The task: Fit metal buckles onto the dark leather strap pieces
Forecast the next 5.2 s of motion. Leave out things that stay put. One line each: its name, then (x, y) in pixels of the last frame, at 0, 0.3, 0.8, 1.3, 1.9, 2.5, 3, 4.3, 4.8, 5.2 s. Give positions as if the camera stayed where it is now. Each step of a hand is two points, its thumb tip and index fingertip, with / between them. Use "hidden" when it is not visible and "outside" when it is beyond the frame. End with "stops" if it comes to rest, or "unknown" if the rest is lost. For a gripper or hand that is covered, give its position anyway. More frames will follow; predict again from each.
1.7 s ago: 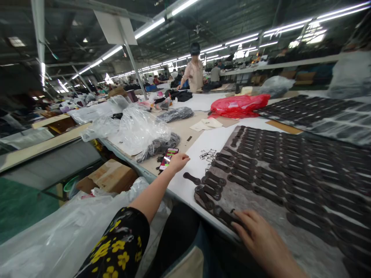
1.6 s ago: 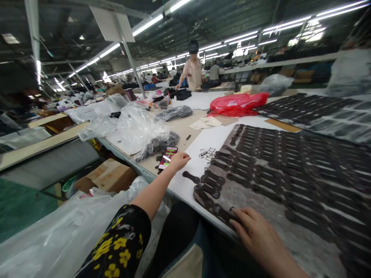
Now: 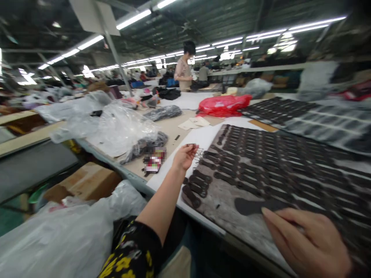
dark leather strap piece: (262, 207) (280, 210) (268, 197) (264, 209) (272, 205) (271, 214) (273, 227) (256, 206) (261, 207) (271, 212)
metal buckle: (194, 147) (236, 186) hidden hidden hidden hidden hidden (245, 193) (257, 203) (269, 205)
left hand: (197, 149)/(195, 148) (234, 181)/(237, 175) (249, 189)/(259, 191) (263, 215)/(262, 217) (268, 218)/(274, 222) (262, 214)/(274, 210) (267, 223)/(271, 218) (243, 188)/(238, 171) (264, 210)/(249, 173) (265, 215)/(260, 183)
right hand: (274, 218)/(269, 215) (294, 222)/(286, 218) (274, 206)/(275, 206) (279, 213)/(264, 208) (278, 208)/(269, 204) (276, 218)/(265, 215) (267, 222)/(263, 226) (255, 209)/(249, 208) (256, 211)/(249, 208) (268, 212)/(259, 209)

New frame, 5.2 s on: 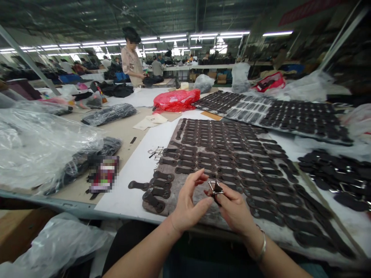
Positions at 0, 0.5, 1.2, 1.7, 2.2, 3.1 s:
dark leather strap piece: (217, 193) (212, 192) (224, 207) (218, 208) (212, 189) (215, 194)
metal buckle: (215, 187) (214, 195) (217, 202) (206, 194) (209, 187) (216, 193)
left hand: (211, 199)/(205, 171) (209, 200)/(217, 186) (215, 210)/(214, 177) (208, 204)/(212, 185) (216, 196)/(211, 183) (221, 204)/(214, 191)
right hand: (215, 194)/(209, 193) (213, 199)/(207, 197) (222, 206)/(222, 214) (216, 207)/(218, 212) (219, 197)/(213, 190) (218, 201)/(219, 179)

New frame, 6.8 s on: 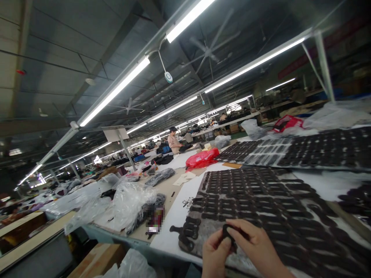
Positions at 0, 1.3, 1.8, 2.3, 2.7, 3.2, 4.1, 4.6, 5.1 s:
dark leather strap piece: (227, 234) (232, 213) (233, 215) (229, 216) (233, 215) (234, 216) (234, 222) (234, 224) (236, 226)
metal buckle: (233, 249) (235, 226) (236, 228) (231, 229) (233, 223) (234, 223) (234, 228) (234, 233) (238, 237)
right hand: (232, 230)/(226, 223) (237, 216)/(234, 209) unknown

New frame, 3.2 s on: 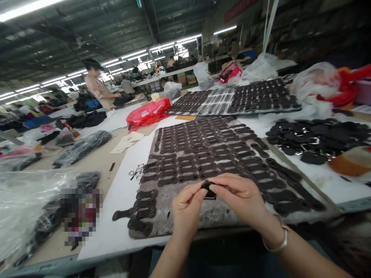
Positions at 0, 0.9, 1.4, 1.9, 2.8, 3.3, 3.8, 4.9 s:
dark leather strap piece: (208, 188) (208, 195) (205, 195) (206, 193) hidden hidden (214, 201) (210, 197)
metal buckle: (209, 197) (209, 204) (206, 206) (209, 206) hidden hidden hidden hidden
left hand: (204, 192)/(204, 184) (201, 194)/(200, 192) (200, 193)/(201, 190) (207, 199)/(212, 204) unknown
right hand: (213, 186)/(208, 182) (209, 195)/(207, 198) (207, 196)/(207, 199) unknown

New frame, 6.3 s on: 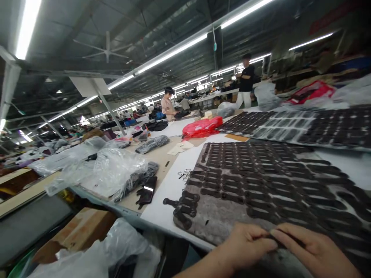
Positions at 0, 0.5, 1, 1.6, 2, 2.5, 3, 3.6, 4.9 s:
dark leather strap piece: (264, 214) (264, 214) (264, 214) (260, 212) (260, 217) (264, 222) (264, 235) (257, 227) (246, 228)
metal buckle: hidden hidden hidden (182, 175) (177, 169) (238, 220) hidden hidden (241, 227)
left hand: (278, 250)/(279, 251) (233, 199)/(234, 197) (184, 173)/(184, 173) (182, 174)/(179, 175) (179, 168)/(177, 168) (238, 200)/(245, 204) (253, 224)/(260, 221) (255, 223)/(256, 222) (246, 214)/(244, 205)

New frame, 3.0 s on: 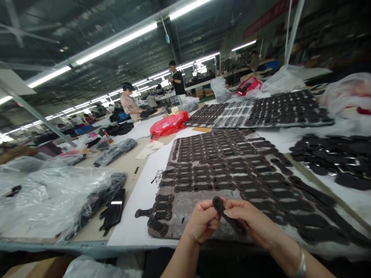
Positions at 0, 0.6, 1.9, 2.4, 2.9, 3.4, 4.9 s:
dark leather strap piece: (228, 215) (222, 210) (215, 213) (224, 211) (222, 208) (224, 210) (218, 198)
metal buckle: hidden hidden (211, 214) (216, 210) (220, 206) (224, 210) (220, 207)
left hand: (218, 209)/(224, 203) (220, 207)/(221, 205) (213, 201)/(212, 192) (219, 203)/(221, 196) (228, 217)/(209, 184) (223, 211)/(224, 202) (221, 205)/(217, 196)
right hand: (226, 213)/(230, 217) (221, 216)/(220, 213) (221, 215)/(217, 215) (221, 210)/(215, 210) (224, 211)/(220, 193) (227, 213)/(221, 189) (227, 204)/(222, 187)

